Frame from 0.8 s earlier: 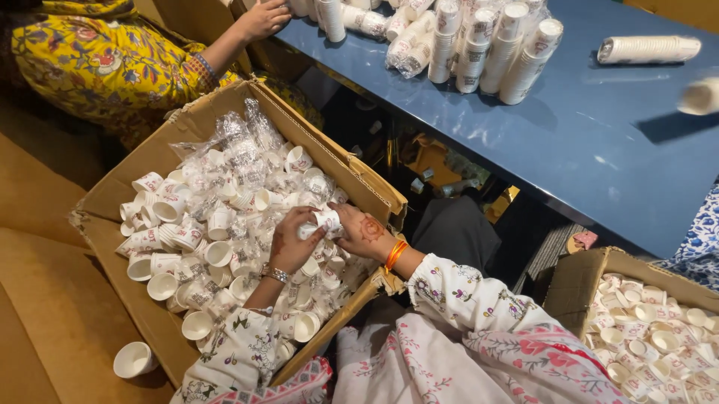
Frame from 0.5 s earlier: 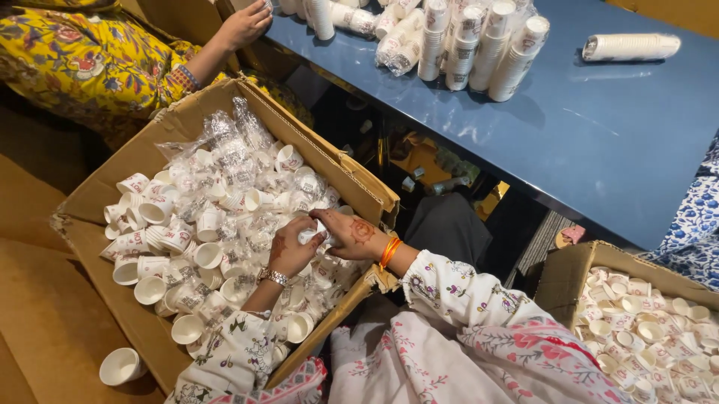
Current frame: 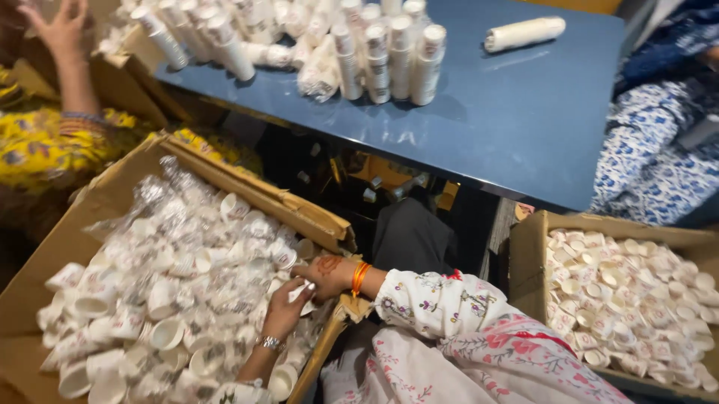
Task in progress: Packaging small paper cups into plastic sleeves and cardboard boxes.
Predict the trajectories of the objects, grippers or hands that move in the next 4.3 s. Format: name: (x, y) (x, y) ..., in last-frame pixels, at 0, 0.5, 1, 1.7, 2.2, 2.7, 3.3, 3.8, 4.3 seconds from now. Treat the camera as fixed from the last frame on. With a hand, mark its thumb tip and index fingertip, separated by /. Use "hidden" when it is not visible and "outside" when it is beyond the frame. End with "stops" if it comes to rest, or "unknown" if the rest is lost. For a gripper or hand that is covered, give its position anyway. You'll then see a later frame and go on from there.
stack of white paper cups: (301, 292) (293, 279) hidden hidden hidden hidden hidden (261, 270) (276, 273)
left hand: (309, 294)/(305, 285) (290, 278)/(280, 268) (302, 298)/(280, 249) (263, 277)/(252, 252) (273, 289)/(253, 255) (300, 308)/(292, 287) (302, 310)/(301, 303) (274, 279)/(267, 242) (297, 287)/(271, 245)
right hand: (317, 308)/(295, 278) (297, 281)/(296, 262) (297, 294)/(289, 268) (292, 283)/(277, 268) (289, 293)/(288, 282) (291, 290)/(295, 279) (290, 284)/(293, 274) (288, 267)/(284, 252) (285, 275)/(280, 253)

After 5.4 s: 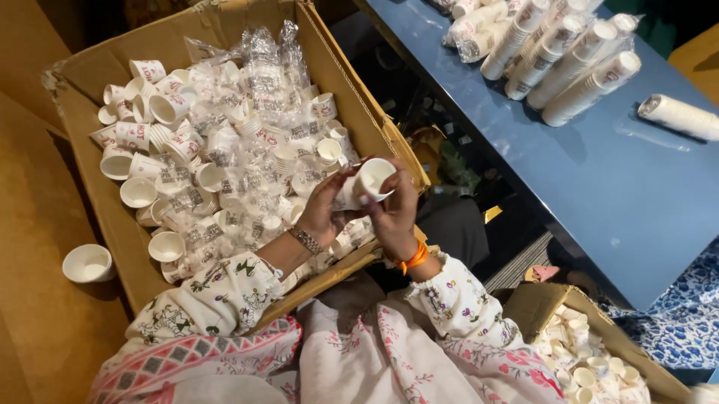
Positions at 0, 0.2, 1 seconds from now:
stack of white paper cups: (364, 185) (343, 201) (574, 162)
left hand: (346, 175)/(361, 174) (324, 172)/(353, 181) (323, 168)/(326, 147)
right hand: (363, 194)/(386, 186) (339, 223)/(361, 204) (547, 175)/(584, 163)

